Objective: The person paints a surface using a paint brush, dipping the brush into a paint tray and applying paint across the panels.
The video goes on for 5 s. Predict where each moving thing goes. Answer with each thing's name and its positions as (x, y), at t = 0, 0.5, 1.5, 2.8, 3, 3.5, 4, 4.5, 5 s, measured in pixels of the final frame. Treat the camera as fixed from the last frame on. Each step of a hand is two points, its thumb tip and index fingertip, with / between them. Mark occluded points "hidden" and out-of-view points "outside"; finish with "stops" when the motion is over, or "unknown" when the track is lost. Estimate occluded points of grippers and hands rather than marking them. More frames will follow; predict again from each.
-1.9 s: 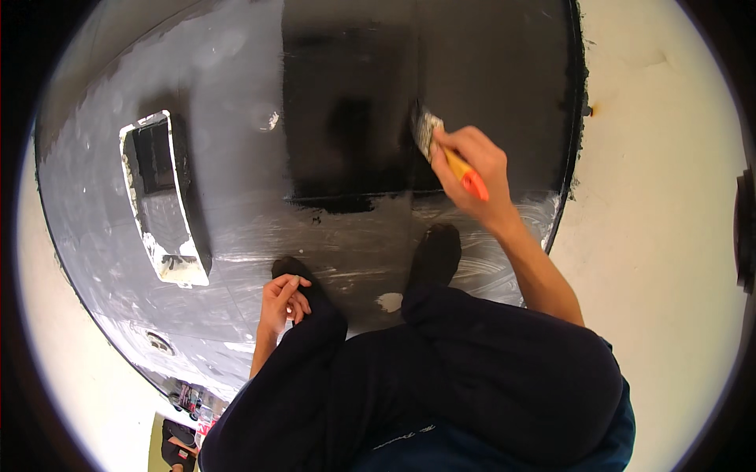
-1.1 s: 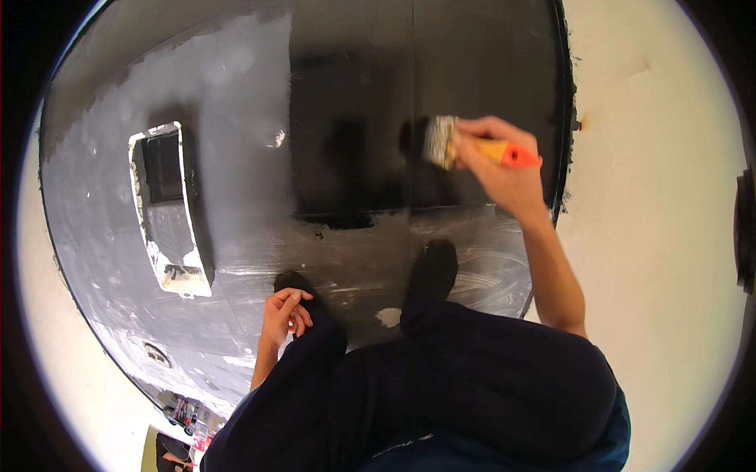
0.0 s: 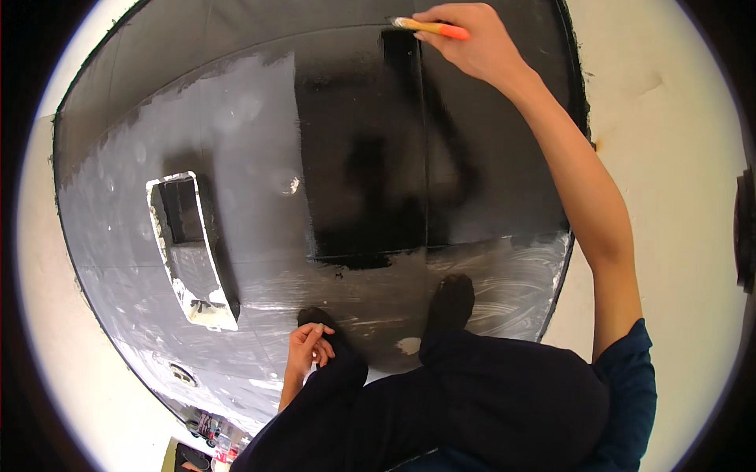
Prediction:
paint brush with orange-tipped wooden handle: (421, 27) (417, 196) (356, 188) (317, 121) (302, 30) (319, 178) (326, 268) (329, 171) (354, 103)
right hand: (419, 35)/(417, 20) (427, 206)/(412, 192) (359, 193)/(353, 184) (310, 137)/(316, 129) (294, 43)/(306, 38) (319, 192)/(306, 178) (327, 276)/(315, 264) (330, 185)/(317, 169) (346, 109)/(349, 103)

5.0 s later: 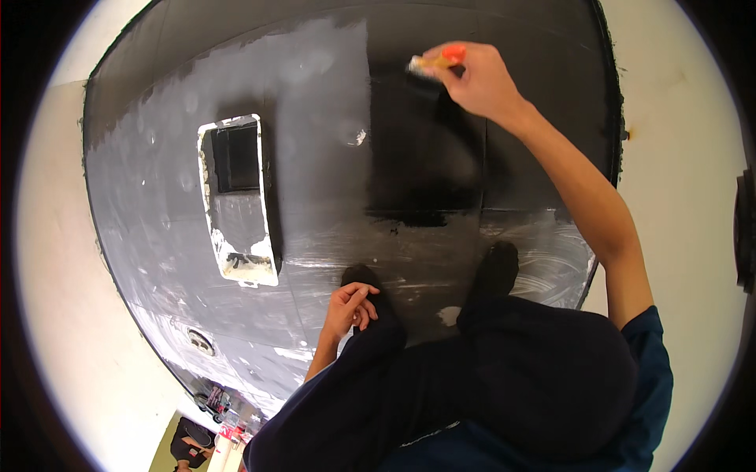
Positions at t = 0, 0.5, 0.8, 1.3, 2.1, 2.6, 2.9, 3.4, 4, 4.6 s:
paint brush with orange-tipped wooden handle: (432, 63) (433, 227) (453, 184) (482, 235) (480, 222) (483, 241) (480, 210) (486, 203) (489, 193) (496, 189)
right hand: (426, 67)/(427, 63) (431, 236)/(425, 222) (454, 194)/(449, 184) (482, 241)/(478, 225) (480, 226)/(475, 212) (473, 250)/(472, 235) (474, 225)/(471, 211) (480, 211)/(478, 200) (482, 198)/(481, 185) (490, 200)/(487, 190)

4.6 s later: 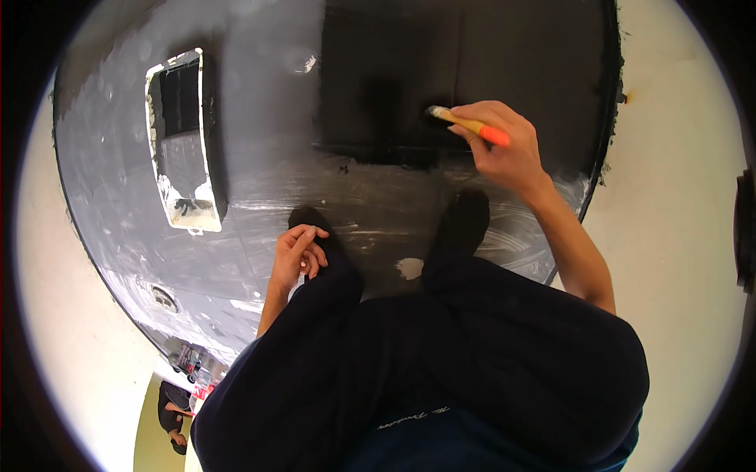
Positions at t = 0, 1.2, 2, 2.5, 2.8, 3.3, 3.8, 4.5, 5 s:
paint brush with orange-tipped wooden handle: (464, 123) (422, 148) (445, 116) (479, 74) (443, 72) (340, 87) (114, 98) (135, 102) (142, 91)
white paint tray with black paint: (181, 142) (181, 142) (181, 142) (181, 142) (181, 142) (181, 142) (182, 151) (162, 171) (162, 170)
left hand: (310, 226)/(324, 235) (300, 230)/(315, 230) outside (230, 432)/(230, 430) (221, 380)/(218, 375) (146, 167)/(154, 166) (169, 153)/(180, 150) (158, 181)/(172, 176) (159, 185)/(173, 183)
right hand: (457, 134)/(453, 122) (422, 154)/(422, 140) (440, 121)/(439, 111) (475, 69)/(473, 61) (445, 59)/(451, 64) (330, 95)/(343, 71) (111, 110)/(120, 91) (130, 107)/(135, 95) (137, 97)/(143, 85)

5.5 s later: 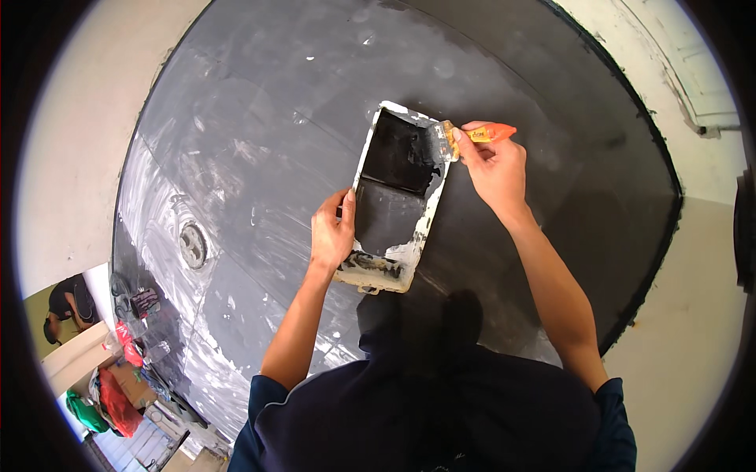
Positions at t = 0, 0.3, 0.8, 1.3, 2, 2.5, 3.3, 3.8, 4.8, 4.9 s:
paint brush with orange-tipped wooden handle: (462, 138) (461, 140) (434, 144) (428, 142) (466, 165) (477, 162) (465, 174) stops
left hand: (350, 192)/(348, 193) (349, 191)/(347, 193) (347, 192)/(348, 198) (355, 194)/(354, 193) (351, 187)/(349, 190) (351, 179)/(345, 180) (326, 184)/(331, 187) (279, 199)/(284, 199) (287, 203)/(285, 201) (287, 203)/(285, 201)
right hand: (457, 133)/(464, 130) (457, 133)/(463, 129) (425, 139)/(432, 140) (420, 141)/(433, 143) (489, 164)/(476, 165) (501, 170)/(485, 164) (486, 182)/(474, 175) (489, 180)/(474, 175) stops

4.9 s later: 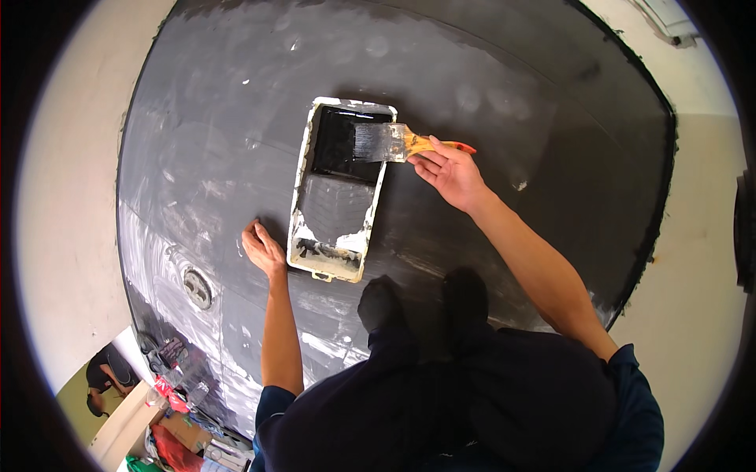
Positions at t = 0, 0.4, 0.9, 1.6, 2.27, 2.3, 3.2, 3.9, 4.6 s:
paint brush with orange-tipped wooden handle: (410, 144) (460, 116) (547, 52) (520, 39) (511, 70) (511, 70) (525, 42) (536, 64) (520, 101)
right hand: (436, 138)/(423, 141) (488, 111)/(469, 117) (561, 44)/(552, 46) (520, 31)/(524, 30) (515, 75)/(511, 67) (515, 72)/(511, 64) (526, 45)/(523, 38) (544, 70)/(539, 61) (533, 104)/(527, 97)

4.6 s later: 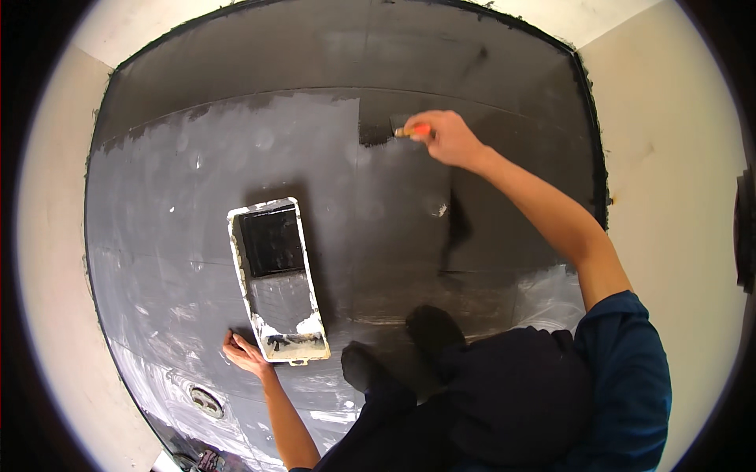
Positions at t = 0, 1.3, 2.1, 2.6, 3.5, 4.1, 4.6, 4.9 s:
paint brush with orange-tipped wooden handle: (409, 131) (455, 135) (467, 103) (444, 125) (447, 166) (431, 138) (420, 201) (426, 134)
right hand: (423, 128)/(414, 124) (458, 139)/(451, 132) (458, 106)/(464, 101) (436, 129)/(446, 120) (446, 174)/(444, 163) (428, 136)/(436, 129) (419, 205)/(416, 192) (423, 148)/(422, 134)

